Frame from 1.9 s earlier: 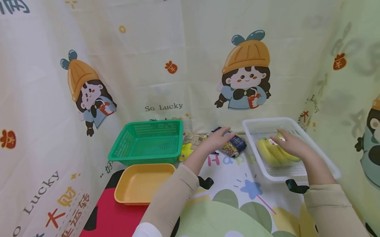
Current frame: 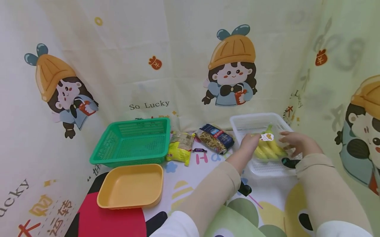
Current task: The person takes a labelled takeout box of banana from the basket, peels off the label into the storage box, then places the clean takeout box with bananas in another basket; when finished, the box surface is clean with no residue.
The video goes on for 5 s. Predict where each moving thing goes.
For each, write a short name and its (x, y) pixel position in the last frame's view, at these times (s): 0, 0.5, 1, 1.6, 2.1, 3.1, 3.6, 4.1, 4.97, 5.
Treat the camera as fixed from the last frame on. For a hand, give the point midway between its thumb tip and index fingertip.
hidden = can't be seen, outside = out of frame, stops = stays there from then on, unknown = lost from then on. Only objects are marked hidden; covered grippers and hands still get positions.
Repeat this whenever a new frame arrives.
clear plastic box of bananas: (268, 145) (267, 144) (267, 144) (268, 139) (258, 128) (223, 132) (213, 136) (208, 141) (203, 147) (203, 147)
white banana label sticker: (267, 137) (266, 137) (266, 136) (266, 131) (258, 119) (222, 124) (211, 128) (207, 134) (201, 139) (201, 139)
left hand: (257, 135) (260, 138) (261, 138) (260, 134) (246, 126) (209, 133) (194, 133) (176, 122) (185, 125) (185, 125)
right hand: (282, 137) (282, 136) (281, 136) (283, 130) (275, 117) (239, 120) (229, 122) (224, 127) (215, 130) (215, 131)

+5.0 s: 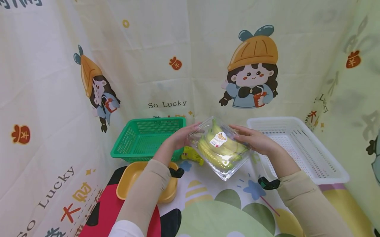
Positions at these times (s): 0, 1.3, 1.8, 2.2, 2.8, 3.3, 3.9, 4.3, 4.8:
clear plastic box of bananas: (220, 147) (215, 138) (215, 141) (216, 142) (215, 146) (216, 154) (218, 162) (219, 165) (219, 168)
white banana label sticker: (218, 140) (213, 132) (214, 135) (216, 136) (215, 141) (217, 148) (219, 157) (220, 160) (219, 163)
left hand: (201, 125) (188, 130) (187, 135) (188, 134) (188, 133) (191, 141) (194, 149) (195, 152) (195, 154)
right hand: (232, 132) (241, 129) (239, 130) (240, 131) (239, 134) (238, 138) (237, 145) (237, 148) (237, 151)

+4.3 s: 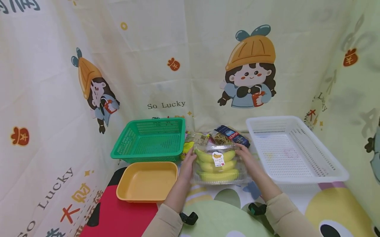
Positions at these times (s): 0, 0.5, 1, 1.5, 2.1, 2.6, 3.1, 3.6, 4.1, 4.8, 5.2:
right hand: (236, 148) (235, 150) (234, 152) (235, 152) (234, 148) (225, 157) (221, 161) stops

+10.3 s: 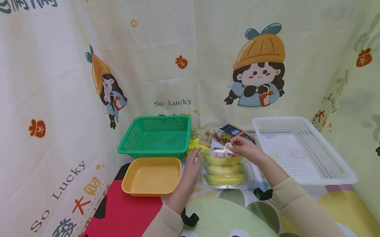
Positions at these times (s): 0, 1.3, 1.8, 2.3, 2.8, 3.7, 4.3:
white banana label sticker: (229, 148) (229, 150) (228, 148) (231, 148) (225, 146) (224, 145) (204, 144)
orange plastic tray: (152, 176) (152, 176) (152, 176) (154, 176) (162, 175) (167, 175) (167, 174)
left hand: (201, 153) (134, 161) (124, 163) (131, 166) (138, 165) (143, 164) (143, 164)
right hand: (230, 148) (231, 147) (231, 146) (234, 147) (230, 148) (227, 145) (206, 143)

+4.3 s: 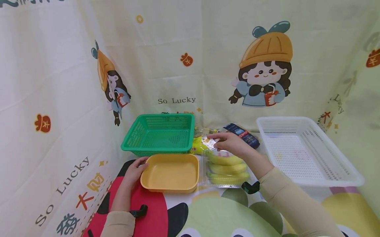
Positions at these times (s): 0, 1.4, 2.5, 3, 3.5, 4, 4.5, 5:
white banana label sticker: (209, 143) (161, 167) (165, 174) (165, 175) (166, 174) (166, 174) (166, 174) (163, 174)
right hand: (211, 142) (162, 167) (164, 173) (166, 174) (171, 174) (174, 168) (218, 149) (247, 150)

